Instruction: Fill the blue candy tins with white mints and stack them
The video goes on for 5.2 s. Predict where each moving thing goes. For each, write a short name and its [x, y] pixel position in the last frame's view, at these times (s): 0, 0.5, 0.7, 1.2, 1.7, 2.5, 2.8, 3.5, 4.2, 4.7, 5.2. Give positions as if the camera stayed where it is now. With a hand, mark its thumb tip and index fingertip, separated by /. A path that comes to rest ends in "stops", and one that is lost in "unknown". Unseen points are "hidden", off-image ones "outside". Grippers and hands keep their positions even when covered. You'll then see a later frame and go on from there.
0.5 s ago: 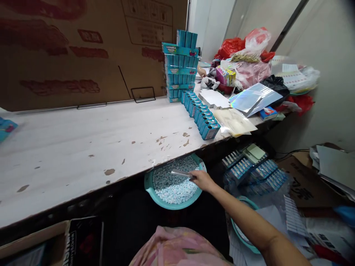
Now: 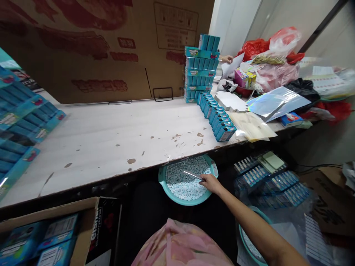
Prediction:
narrow metal scoop: [193, 175] [198, 176] [198, 175] [202, 177] [186, 179] [190, 168] [189, 168] [185, 175] [185, 171] [188, 178] [190, 170]
blue candy tin: hidden hidden outside [139, 205] [146, 199] [183, 172] [183, 172] [181, 174] [180, 176] [166, 174] [166, 175]
right hand: [201, 183]/[200, 184] [203, 182]/[202, 183] [202, 183]/[201, 181] [209, 178]/[205, 177] [187, 183]/[185, 181] [199, 169]/[196, 168] [197, 166]/[195, 168] [191, 179]/[189, 174] [194, 172]/[193, 173] [195, 180]/[194, 178] [198, 176]/[195, 170]

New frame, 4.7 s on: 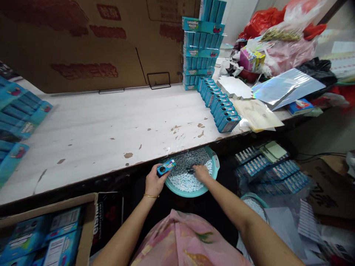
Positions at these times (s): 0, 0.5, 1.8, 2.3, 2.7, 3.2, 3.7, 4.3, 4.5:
blue candy tin: [166, 168] [166, 169] [180, 169] [164, 169] [160, 171] [178, 171] [176, 171] [163, 171] [161, 171]
left hand: [169, 172]/[164, 166] [169, 173]/[164, 166] [180, 173]/[178, 166] [168, 173]/[163, 167] [164, 174]/[159, 168] [178, 174]/[176, 167] [178, 174]/[175, 167] [165, 175]/[160, 169] [165, 174]/[160, 168]
right hand: [196, 172]/[194, 170] [199, 169]/[196, 163] [198, 167]/[196, 168] [194, 171]/[192, 170] [195, 171]/[193, 166] [195, 170]/[194, 167] [199, 167]/[198, 166] [188, 174]/[187, 170] [194, 171]/[192, 166]

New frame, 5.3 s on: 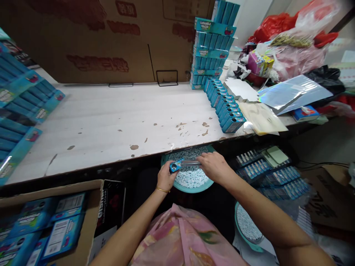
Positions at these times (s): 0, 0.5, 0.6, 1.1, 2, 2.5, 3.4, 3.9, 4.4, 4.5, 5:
narrow metal scoop: [191, 162] [196, 158] [195, 157] [202, 152] [243, 123] [243, 127] [238, 146] [191, 165] [190, 168] [190, 171] [202, 157]
blue candy tin: [177, 166] [170, 163] [172, 163] [184, 162] [237, 131] [238, 129] stops
blue candy tin: [63, 236] [63, 236] [63, 236] [63, 236] hidden hidden hidden [56, 241] [37, 240] [15, 238] [157, 194]
left hand: [178, 170]/[176, 163] [171, 169]/[169, 160] [173, 168]/[169, 160] [186, 168]/[182, 158] [193, 167]/[192, 157] [191, 167]/[189, 160] unknown
right hand: [200, 165]/[200, 164] [206, 165]/[203, 160] [204, 165]/[201, 160] [204, 161]/[203, 160] [244, 135]/[240, 127] [233, 133]/[249, 128] [227, 151]/[227, 146] [192, 174]/[193, 173] [190, 176]/[192, 174] [191, 174]/[192, 177] [209, 163]/[205, 159]

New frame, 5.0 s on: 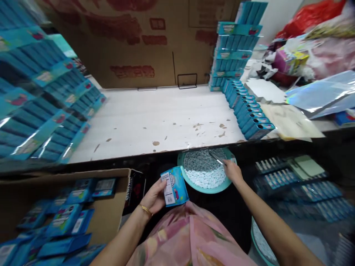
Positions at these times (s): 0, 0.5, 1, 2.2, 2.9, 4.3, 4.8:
narrow metal scoop: [216, 158] hidden hidden [204, 161] [206, 160] [201, 167] [205, 160]
blue candy tin: [174, 186] [178, 176] [184, 170] [184, 160] [201, 161] [187, 157] [197, 161]
left hand: [165, 180]/[169, 175] [169, 179]/[168, 174] [172, 174]/[170, 170] [181, 166]/[177, 158] [195, 167]/[198, 158] [184, 163]/[179, 156] [193, 166]/[194, 157]
right hand: [224, 165]/[220, 161] [208, 154]/[205, 153] [212, 155]/[209, 152] [216, 165]/[208, 163] [217, 157]/[214, 159] [208, 166]/[204, 165] [220, 160]/[214, 160]

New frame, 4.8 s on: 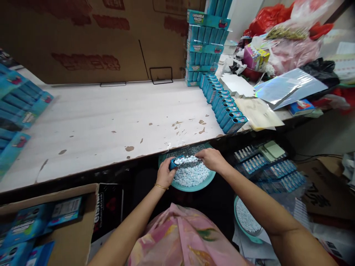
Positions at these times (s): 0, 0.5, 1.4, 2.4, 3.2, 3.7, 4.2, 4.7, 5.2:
narrow metal scoop: [187, 160] [193, 159] [189, 158] [199, 160] [191, 159] [186, 161] [191, 167] [190, 161] [187, 162]
blue candy tin: [177, 163] [176, 162] [171, 163] [175, 162] [168, 162] [179, 164] [169, 163] [165, 163] [179, 164]
left hand: [176, 167]/[176, 158] [175, 167]/[173, 159] [172, 167]/[170, 159] [174, 168]/[173, 160] [170, 166]/[166, 159] [177, 169]/[177, 160] [169, 169]/[166, 161] [168, 166]/[164, 159] [177, 170]/[177, 161]
right hand: [202, 158]/[196, 159] [207, 157]/[204, 160] [200, 158]/[195, 158] [212, 160]/[205, 159] [201, 161]/[196, 160] [194, 160]/[194, 163] [198, 166]/[195, 167] [200, 163]/[195, 162] [199, 161]/[195, 163]

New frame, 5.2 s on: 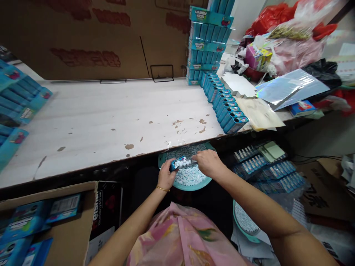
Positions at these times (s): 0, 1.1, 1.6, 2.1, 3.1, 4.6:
narrow metal scoop: [186, 161] [200, 156] [195, 154] [170, 160] [161, 162] [189, 165]
blue candy tin: [178, 163] [183, 166] [183, 163] [176, 162] [174, 163] [192, 116]
left hand: [177, 169]/[176, 160] [182, 168]/[178, 161] [181, 169]/[179, 160] [174, 169]/[173, 158] [164, 174]/[156, 158] unknown
right hand: [198, 160]/[195, 162] [212, 157]/[208, 158] [205, 157]/[204, 152] [183, 168]/[175, 152] [178, 163]/[167, 153] [195, 166]/[191, 167]

